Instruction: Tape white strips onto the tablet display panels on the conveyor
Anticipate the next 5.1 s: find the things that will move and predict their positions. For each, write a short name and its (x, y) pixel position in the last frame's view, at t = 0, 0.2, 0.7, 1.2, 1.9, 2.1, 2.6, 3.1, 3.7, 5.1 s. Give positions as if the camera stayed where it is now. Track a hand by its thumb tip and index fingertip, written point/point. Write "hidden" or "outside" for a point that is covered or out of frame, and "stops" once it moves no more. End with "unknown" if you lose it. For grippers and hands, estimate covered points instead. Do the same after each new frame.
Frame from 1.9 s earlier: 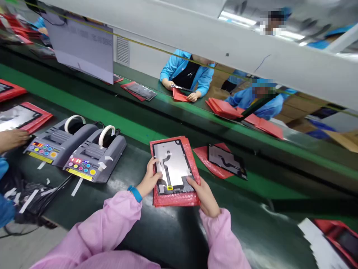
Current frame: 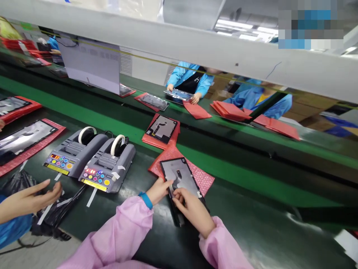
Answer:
tablet display panel with flex cable: (182, 182) (184, 194) (216, 227) (181, 227) (185, 215) (184, 210) stops
red bubble bag: (182, 169) (176, 172) (181, 231) (184, 224) stops
white tape strip: (92, 197) (92, 197) (92, 197) (92, 197) (86, 197) (49, 186) (35, 171) (52, 185) (184, 240) (175, 223)
left hand: (176, 181)/(176, 175) (177, 182)/(176, 175) (175, 193)/(171, 191) (138, 207)/(139, 200) (88, 196)/(87, 198) (46, 188)/(46, 187) (56, 175)/(39, 173) (64, 185)/(37, 180) (173, 244)/(188, 237) (173, 234)/(173, 207)
right hand: (178, 196)/(177, 193) (195, 196)/(199, 190) (231, 226)/(221, 211) (195, 222)/(188, 211) (198, 211)/(198, 205) (205, 211)/(208, 204) (205, 214)/(204, 207) (206, 216)/(203, 207) (188, 242)/(186, 243) (175, 225)/(170, 207)

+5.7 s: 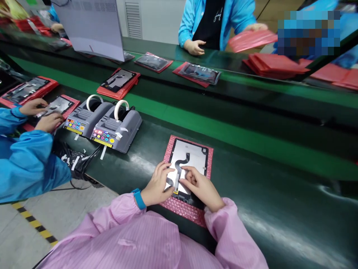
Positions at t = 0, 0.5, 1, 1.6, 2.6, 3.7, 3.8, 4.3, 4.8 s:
white tape strip: (178, 178) (179, 175) (179, 181) (181, 181) (182, 179) (216, 161) (215, 162) (195, 171) (181, 176)
left hand: (171, 187)/(175, 171) (168, 179)/(168, 166) (170, 182)/(174, 175) (170, 180)/(173, 172) (171, 181)/(174, 173) (170, 177)/(175, 179) (170, 177)/(175, 179) (166, 173)/(173, 176) (168, 178)/(176, 172)
right hand: (180, 179)/(182, 169) (181, 181)/(182, 167) (182, 181)/(180, 182) (184, 179)/(182, 180) (184, 178)/(182, 179) (246, 172)/(217, 163) (246, 173)/(217, 165) (199, 173)/(199, 173) (183, 182)/(183, 184)

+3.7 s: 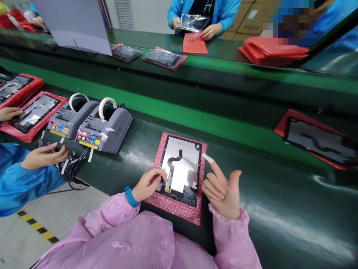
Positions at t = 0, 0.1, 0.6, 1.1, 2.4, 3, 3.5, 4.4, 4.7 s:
white tape strip: (208, 158) (206, 159) (187, 169) (173, 175) (171, 172) (172, 171) (177, 164) (187, 163) (220, 143)
left hand: (161, 176)/(166, 178) (161, 176)/(166, 178) (156, 172)/(164, 175) (160, 177)/(168, 171) (162, 178)/(170, 174) (162, 179)/(170, 174) (161, 179)/(168, 167) stops
right hand: (237, 168)/(208, 160) (237, 169)/(208, 162) (191, 170)/(191, 170) (175, 180)/(175, 182) (177, 173)/(175, 172) (177, 173)/(174, 172) (190, 167)/(186, 167) (194, 165)/(191, 162) (204, 156)/(219, 143)

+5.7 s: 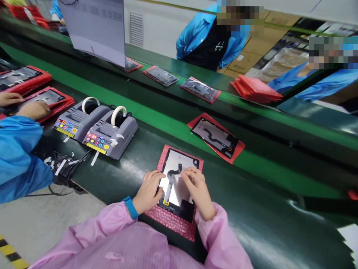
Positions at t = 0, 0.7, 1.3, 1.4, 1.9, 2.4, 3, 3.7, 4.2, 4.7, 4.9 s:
white tape strip: (180, 173) (184, 165) (171, 180) (171, 181) (173, 178) (175, 181) (168, 199) (165, 202) hidden hidden hidden
white tape strip: (95, 158) (95, 158) (95, 158) (95, 158) (95, 158) (95, 158) (95, 158) (95, 158) (98, 156) (84, 158) (99, 157)
left hand: (159, 188)/(167, 177) (160, 188)/(167, 178) (160, 190)/(171, 177) (161, 190)/(171, 177) (162, 189)/(173, 176) (163, 188)/(172, 176) (164, 189)/(173, 177) (166, 203)/(166, 212) (104, 153)/(111, 164) (89, 155)/(92, 162) (102, 159)/(99, 164)
right hand: (183, 173)/(181, 175) (190, 165)/(187, 164) (174, 190)/(173, 174) (174, 189)/(173, 174) (172, 186)/(172, 173) (173, 189)/(177, 175) (173, 207)/(173, 196) (170, 203)/(174, 188) (169, 198)/(177, 181) (178, 202)/(186, 187) (182, 202)/(190, 187)

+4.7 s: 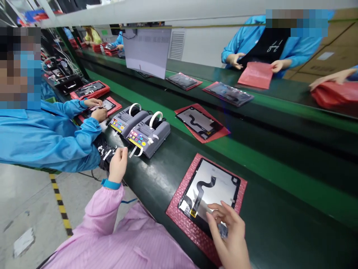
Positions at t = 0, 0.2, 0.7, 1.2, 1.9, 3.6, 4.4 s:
tablet display panel with flex cable: (199, 123) (199, 123) (199, 123) (199, 123) (199, 123) (161, 99) (205, 138)
red bubble bag: (202, 124) (202, 124) (202, 124) (202, 124) (202, 124) (163, 101) (206, 142)
white tape strip: (125, 149) (135, 151) (193, 196) (196, 185) (211, 187) hidden hidden
left hand: (130, 147)/(130, 154) (139, 153)/(135, 157) (191, 200)/(194, 201) (187, 196)/(195, 196) (205, 197)/(208, 195) (193, 145)/(197, 144) (200, 148)/(200, 142)
right hand: (208, 215)/(220, 202) (213, 216)/(225, 204) (201, 195)/(212, 183) (200, 182)/(211, 173) (236, 185)/(228, 183) (172, 113)/(171, 112) (222, 163)/(218, 157)

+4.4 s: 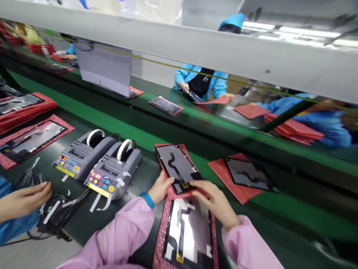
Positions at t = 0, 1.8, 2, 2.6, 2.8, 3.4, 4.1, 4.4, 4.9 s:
tablet display panel with flex cable: (178, 168) (198, 233) stops
red bubble bag: (180, 173) (194, 238) stops
white tape strip: hidden (46, 178) (41, 174) (201, 246) (189, 217) (180, 217) hidden hidden hidden
white tape strip: hidden hidden hidden outside outside (184, 243) (182, 219) (195, 203) (192, 205)
left hand: (174, 177)/(172, 166) (60, 177)/(52, 180) (62, 175)/(44, 180) (188, 262)/(192, 250) (171, 236)/(180, 220) (175, 235)/(183, 223) (174, 228)/(176, 219) (177, 218)/(185, 209) (189, 220)/(193, 207)

